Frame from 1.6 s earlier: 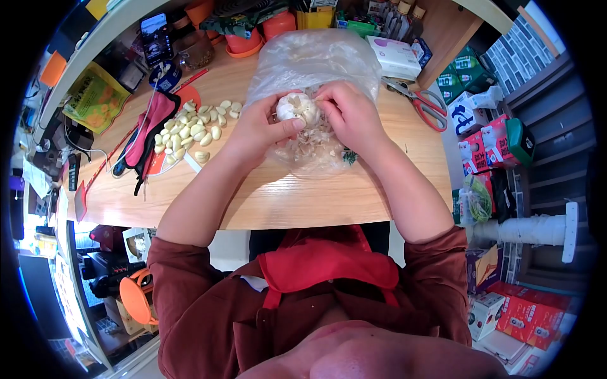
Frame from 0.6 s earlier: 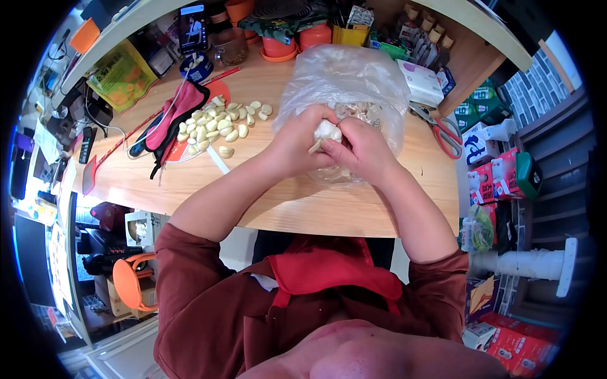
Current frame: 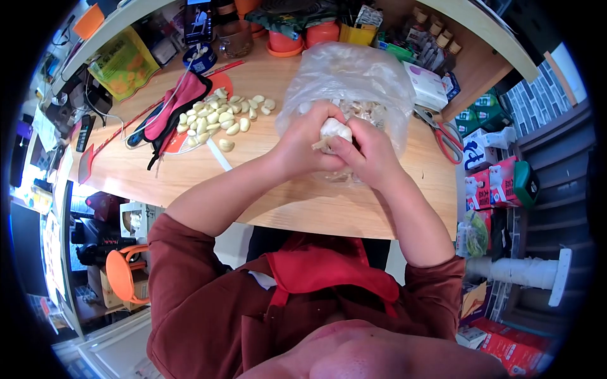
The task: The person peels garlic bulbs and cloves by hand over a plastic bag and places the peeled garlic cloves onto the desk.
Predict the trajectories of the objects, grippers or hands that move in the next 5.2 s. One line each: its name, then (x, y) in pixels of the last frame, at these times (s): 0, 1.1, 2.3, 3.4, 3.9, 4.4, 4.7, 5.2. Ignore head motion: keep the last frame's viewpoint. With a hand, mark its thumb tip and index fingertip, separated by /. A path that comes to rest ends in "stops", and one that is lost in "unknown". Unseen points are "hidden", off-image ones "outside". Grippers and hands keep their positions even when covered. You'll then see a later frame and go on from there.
white garlic bulb: (334, 135) (325, 124) (312, 126) (313, 131) (307, 123) (310, 137) (317, 138) (323, 141)
garlic bulb section with stem: hidden hidden (333, 154) (333, 154) (333, 154) (337, 139) (344, 133) (357, 121)
garlic clove: hidden hidden (329, 125) (337, 124) (354, 123) hidden hidden hidden
left hand: (341, 161)/(340, 121) (345, 147)/(334, 113) (336, 136)/(329, 128) (330, 135)/(325, 129) (324, 125)/(317, 123) (320, 101)/(320, 116) (316, 101)/(322, 119) (323, 109)/(328, 124)
right hand: (332, 143)/(343, 139) (345, 127)/(342, 136) (343, 130)/(345, 114) (334, 132)/(337, 120) (352, 125)/(346, 116) (352, 137)/(340, 126) (330, 137)/(337, 136) (322, 137)/(328, 137)

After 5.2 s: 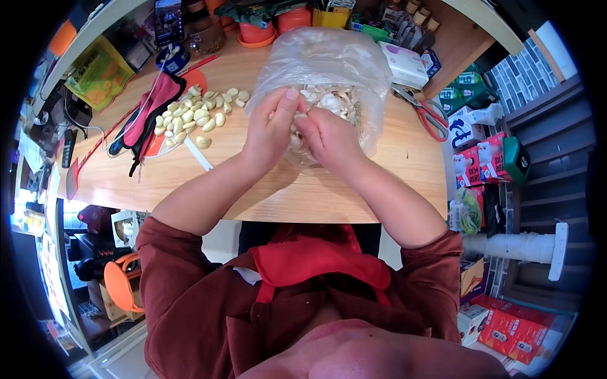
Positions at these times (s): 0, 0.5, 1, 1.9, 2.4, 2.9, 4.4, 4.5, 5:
white garlic bulb: (297, 128) (292, 118) hidden hidden (276, 112) (273, 112) hidden hidden hidden
garlic clove: hidden (305, 116) (306, 114) (310, 111) (318, 108) (317, 110) (334, 90) (334, 92) (318, 104)
left hand: (295, 95)/(301, 110) (291, 89)/(295, 97) (305, 105)/(311, 100) (308, 117)/(314, 104) (309, 115)/(309, 110) (308, 115)/(310, 111) (293, 112)/(296, 112) (296, 110)/(296, 110) (306, 108)/(306, 101)
right hand: (295, 123)/(303, 123) (309, 114)/(302, 119) (319, 104)/(308, 99) (318, 111)/(312, 114) (314, 115)/(316, 100) (316, 120)/(318, 104) (330, 96)/(327, 91) (329, 98)/(324, 90) (318, 111)/(322, 99)

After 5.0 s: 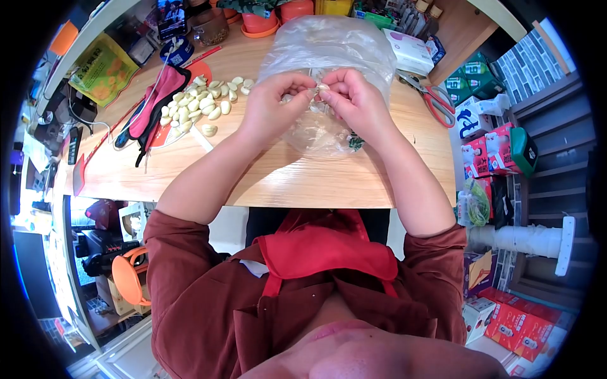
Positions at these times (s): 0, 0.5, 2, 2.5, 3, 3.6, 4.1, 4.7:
right hand: (323, 94)/(327, 84) (317, 100)/(323, 92) (322, 95)/(318, 81) (321, 100)/(318, 91) stops

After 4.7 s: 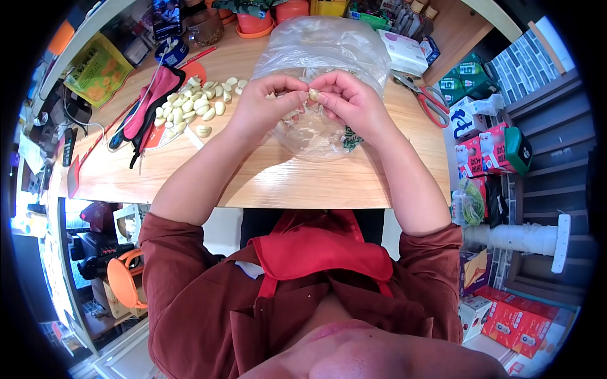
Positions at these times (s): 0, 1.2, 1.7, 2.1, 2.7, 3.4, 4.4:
left hand: (304, 95)/(307, 92) (306, 104)/(308, 98) (302, 100)/(304, 97) (305, 95)/(305, 91) (303, 99)/(305, 94) (302, 99)/(302, 94) (298, 91)/(298, 83)
right hand: (318, 97)/(313, 89) (317, 103)/(311, 94) (316, 100)/(311, 93) (318, 94)/(313, 85) (312, 104)/(313, 89) (309, 108)/(312, 89) (318, 96)/(313, 85)

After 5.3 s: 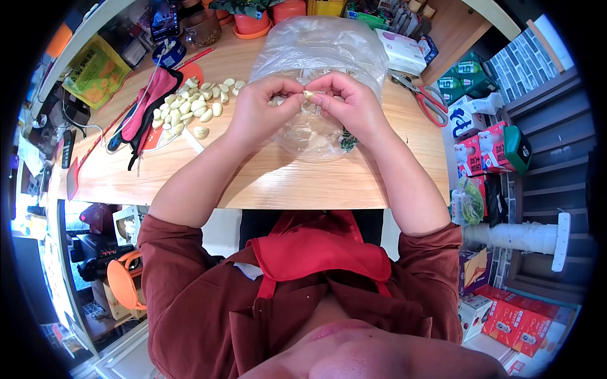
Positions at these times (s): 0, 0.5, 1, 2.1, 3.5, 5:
right hand: (313, 99)/(310, 89) (309, 102)/(308, 88) (308, 101)/(308, 87) (309, 103)/(310, 88) (319, 87)/(315, 82) (307, 103)/(305, 89)

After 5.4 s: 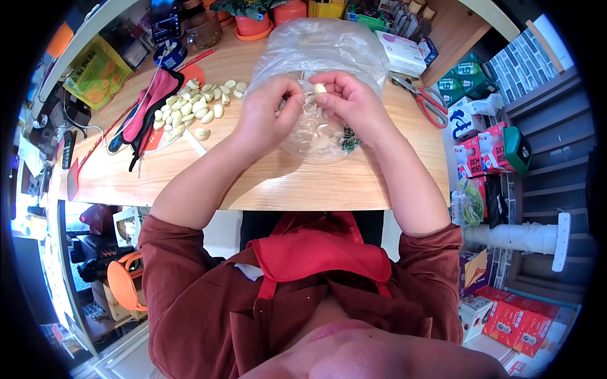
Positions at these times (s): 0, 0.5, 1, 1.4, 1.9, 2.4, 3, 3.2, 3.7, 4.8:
white garlic bulb: (281, 106) (284, 104) (288, 103) (302, 91) (296, 98) (298, 111) (298, 104) (291, 111) (292, 112) (286, 109)
garlic clove: (320, 89) (340, 112) hidden hidden hidden hidden hidden hidden (335, 120) (340, 111)
left hand: (300, 99)/(296, 99) (298, 89)/(294, 92) (274, 71)/(296, 86) (299, 89)/(306, 83) (299, 90)/(297, 86) (295, 88)/(299, 100) (296, 85)/(295, 90) (288, 78)/(292, 83) (295, 86)/(297, 80) (298, 86)/(302, 85)
right hand: (316, 96)/(311, 82) (329, 83)/(320, 89) (292, 124)/(305, 128) (302, 106)/(318, 109) (297, 113)/(315, 101) (296, 115)/(308, 105) (300, 107)/(311, 107) (305, 96)/(308, 104) (321, 85)/(307, 94) (327, 82)/(318, 86)

